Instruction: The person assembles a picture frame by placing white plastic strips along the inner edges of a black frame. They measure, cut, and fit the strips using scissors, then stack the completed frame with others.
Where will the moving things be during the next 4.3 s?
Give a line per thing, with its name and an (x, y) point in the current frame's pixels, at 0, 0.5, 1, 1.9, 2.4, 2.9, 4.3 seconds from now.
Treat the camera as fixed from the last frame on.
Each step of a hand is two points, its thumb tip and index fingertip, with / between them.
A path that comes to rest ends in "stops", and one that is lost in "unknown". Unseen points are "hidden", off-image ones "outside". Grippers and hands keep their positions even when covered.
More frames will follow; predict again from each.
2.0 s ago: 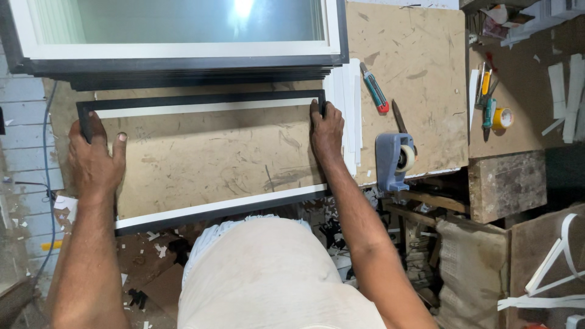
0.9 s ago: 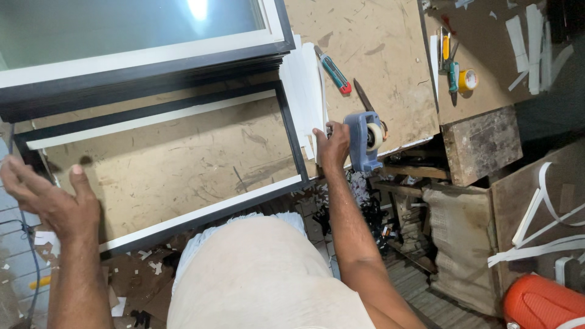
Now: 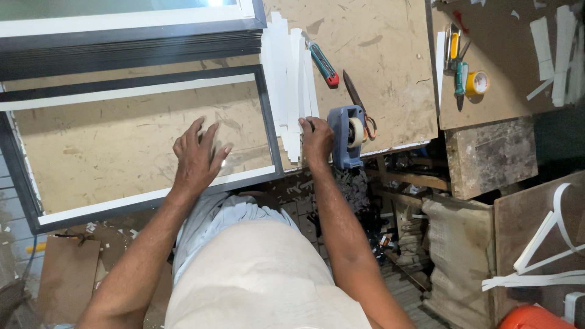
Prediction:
white plastic strip: (303, 84) (292, 114) (253, 102) (261, 124) stops
white plastic strip: hidden hidden (288, 99) (335, 92) stops
left hand: (228, 151)/(217, 126) (257, 135)/(254, 124) (252, 140)/(247, 129) (254, 152)/(252, 130) (259, 155)/(258, 132) (255, 154)/(255, 128) (257, 164)/(259, 133)
right hand: (301, 120)/(307, 119) (278, 140)/(283, 142) (284, 135)/(292, 126) (261, 130)/(270, 133) (277, 132)/(281, 134) (358, 158)/(358, 157) (342, 178)/(344, 178)

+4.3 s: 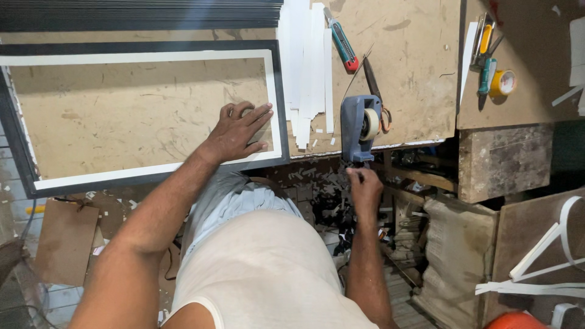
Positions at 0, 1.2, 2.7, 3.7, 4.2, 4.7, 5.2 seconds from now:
left hand: (263, 146)/(268, 113) (263, 155)/(267, 114) (269, 143)/(270, 112) (292, 131)/(292, 112) (262, 67)/(263, 69) (259, 63)/(246, 54) (265, 73)/(250, 64)
right hand: (350, 169)/(352, 169) (273, 152)/(284, 146) (368, 161)/(363, 163) (293, 138)/(299, 128) (266, 76)/(279, 53) (278, 48)/(275, 45) (272, 51)/(267, 39)

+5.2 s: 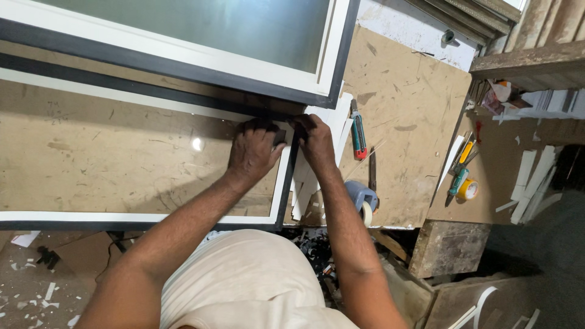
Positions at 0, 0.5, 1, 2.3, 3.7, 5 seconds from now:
white plastic strip: hidden hidden (319, 164) (289, 268) (53, 210) outside
left hand: (283, 150)/(271, 137) (287, 150)/(278, 138) (287, 151)/(292, 125) (287, 268)/(308, 240) (50, 214)/(74, 204) outside
right hand: (296, 132)/(295, 121) (311, 139)/(323, 132) (310, 193)/(315, 198) (354, 235)/(351, 233) (152, 229)/(185, 199) outside

